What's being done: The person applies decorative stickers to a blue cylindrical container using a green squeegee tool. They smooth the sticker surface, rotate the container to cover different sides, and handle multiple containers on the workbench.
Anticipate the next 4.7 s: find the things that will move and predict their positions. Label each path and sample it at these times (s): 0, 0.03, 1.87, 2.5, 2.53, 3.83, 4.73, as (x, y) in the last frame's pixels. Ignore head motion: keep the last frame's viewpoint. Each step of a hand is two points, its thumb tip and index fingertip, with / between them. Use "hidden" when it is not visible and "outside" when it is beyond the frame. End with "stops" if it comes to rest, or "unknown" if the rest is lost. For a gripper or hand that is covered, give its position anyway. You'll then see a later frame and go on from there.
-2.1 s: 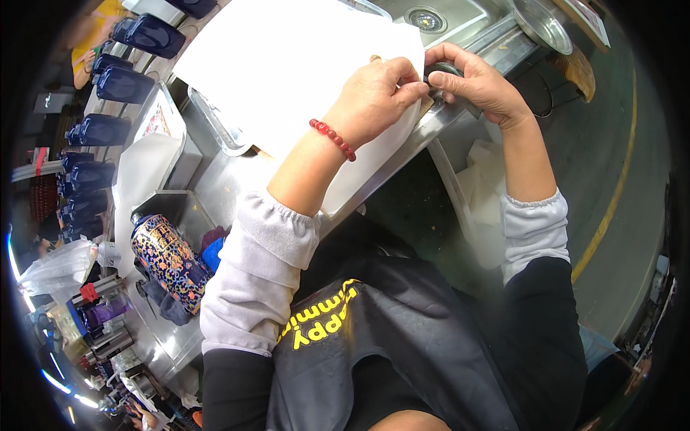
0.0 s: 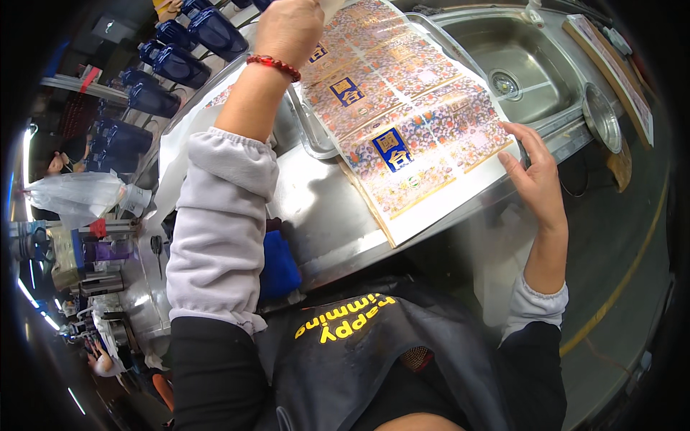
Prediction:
left hand: (316, 7)/(315, 9) (311, 1)/(309, 5) (375, 321)/(407, 300) (253, 302)/(198, 271) (263, 296)/(199, 262) (250, 295)/(198, 219) (237, 268)/(193, 205)
right hand: (502, 153)/(506, 125) (502, 153)/(505, 125) (454, 223)/(463, 196) (357, 233)/(333, 222) (357, 232)/(334, 221) (230, 250)/(216, 204) (229, 231)/(209, 193)

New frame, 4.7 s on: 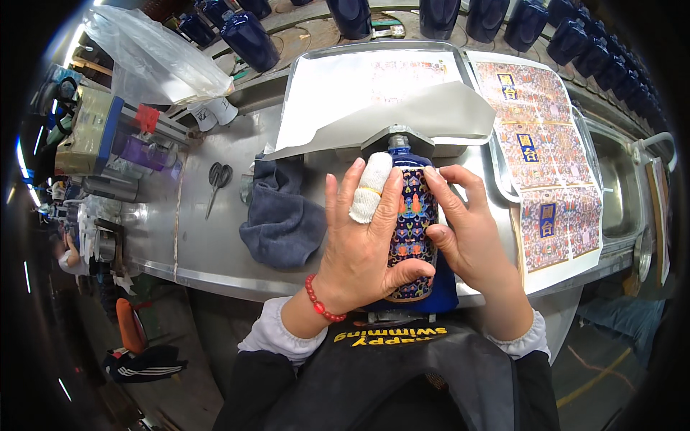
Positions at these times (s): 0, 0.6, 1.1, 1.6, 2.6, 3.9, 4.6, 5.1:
green squeegee: hidden hidden (452, 243) (451, 242) (448, 256) (447, 280) (452, 244) (450, 203)
left hand: (435, 279)/(393, 173) (432, 295)/(394, 181) (429, 317)/(391, 218) (430, 313)/(394, 222) (426, 322)/(393, 241) (419, 329)/(387, 254) (412, 317)/(381, 217) (419, 280)/(385, 180)
right hand: (423, 227)/(427, 173) (429, 258)/(434, 206) (420, 280)/(416, 235) (418, 281)/(418, 230) (416, 293)/(417, 244) (420, 313)/(415, 278) (417, 279)/(423, 223) (418, 241)/(425, 182)

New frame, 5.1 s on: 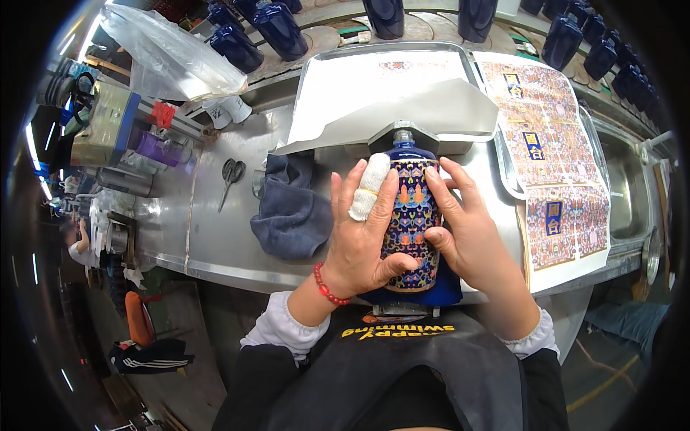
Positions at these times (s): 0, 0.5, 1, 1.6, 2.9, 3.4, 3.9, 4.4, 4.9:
green squeegee: (454, 196) (439, 213) (420, 234) (445, 210) (462, 242) (429, 315) (441, 305) (451, 272) (452, 270)
left hand: (421, 270)/(390, 173) (424, 266)/(394, 158) (402, 305)/(372, 210) (422, 299)/(387, 200) (413, 317)/(379, 237) (415, 281)/(372, 217) (409, 282)/(368, 221) (396, 298)/(393, 264) (393, 300)/(395, 273)
right hand: (422, 233)/(429, 176) (438, 221)/(449, 162) (429, 242)/(427, 238) (454, 188)/(450, 192) (449, 249)/(453, 229) (437, 310)/(432, 300) (439, 306)/(438, 296) (449, 266)/(451, 262) (451, 261)/(452, 258)

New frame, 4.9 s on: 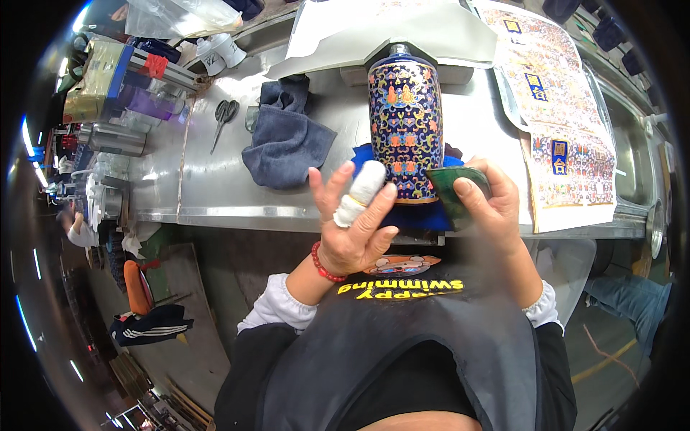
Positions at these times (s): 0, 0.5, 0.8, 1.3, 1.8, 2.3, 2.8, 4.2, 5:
green squeegee: (457, 192) (460, 138) (461, 151) (475, 178) (479, 180) (401, 102) (417, 133) (469, 125) (459, 79)
left hand: (394, 225)/(395, 192) (417, 205)/(374, 135) (413, 208)/(369, 139) (408, 233)/(418, 190) (419, 238)/(434, 194) (400, 222)/(373, 167) (410, 213)/(361, 98) (437, 171)/(393, 68) (421, 207)/(407, 136)
right hand: (456, 181)/(457, 180) (447, 144)/(451, 125) (450, 170)/(456, 157) (473, 175)/(476, 175) (473, 184)/(477, 179) (399, 113)/(403, 96) (433, 139)/(422, 118) (467, 125)/(470, 115) (447, 57)/(447, 57)

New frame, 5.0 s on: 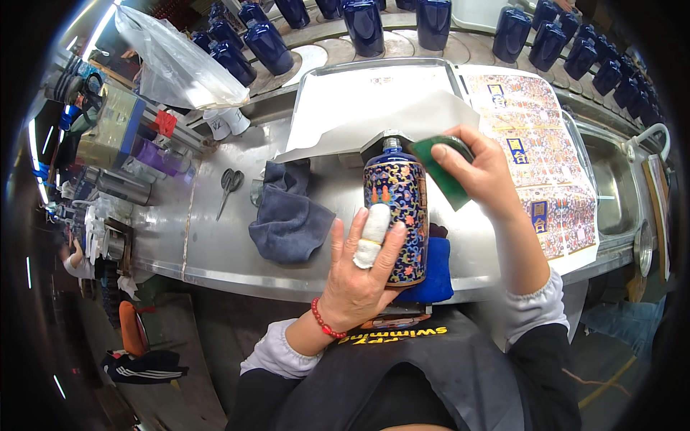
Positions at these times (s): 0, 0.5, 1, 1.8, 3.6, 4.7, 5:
blue bottle with ornate decal: (395, 215) (400, 218) (396, 217) (399, 222) (391, 237) (396, 212) (398, 214)
green squeegee: (443, 167) (470, 195) (416, 289) (418, 273) (375, 177) (439, 237) (424, 236)
left hand: (410, 281)/(398, 225) (422, 262)/(399, 156) (406, 297)/(369, 217) (407, 281)/(368, 209) (389, 301)/(353, 222) (413, 283)/(404, 228) (414, 285)/(384, 225)
right hand: (433, 148)/(434, 146) (471, 180)/(469, 180) (423, 282)/(410, 274) (437, 295)/(428, 285) (384, 185)/(392, 172) (426, 233)/(417, 214) (418, 241)/(408, 228)

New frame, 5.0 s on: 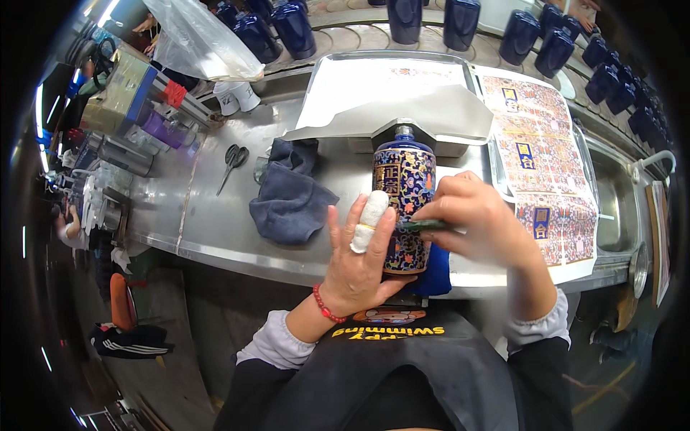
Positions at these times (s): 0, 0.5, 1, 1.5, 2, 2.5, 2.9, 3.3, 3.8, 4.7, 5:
green squeegee: (429, 225) (451, 165) (447, 213) hidden hidden hidden hidden hidden hidden hidden hidden
left hand: (412, 276)/(389, 212) (408, 270)/(369, 201) (414, 286)/(382, 197) (411, 278)/(389, 175) (406, 264)/(394, 172) (401, 238)/(390, 153) (410, 237)/(396, 155) (413, 238)/(399, 156) (412, 239)/(399, 156) (420, 291)/(406, 193) (414, 280)/(393, 187)
right hand: (422, 230)/(414, 215) (443, 148)/(441, 142) (448, 197)/(444, 190) (427, 217)/(414, 178) (418, 219)/(416, 175) (423, 209)/(422, 160) (416, 206)/(416, 159) (418, 208)/(419, 160) (416, 206)/(418, 159) (418, 207)/(423, 157) (415, 225)/(419, 176)

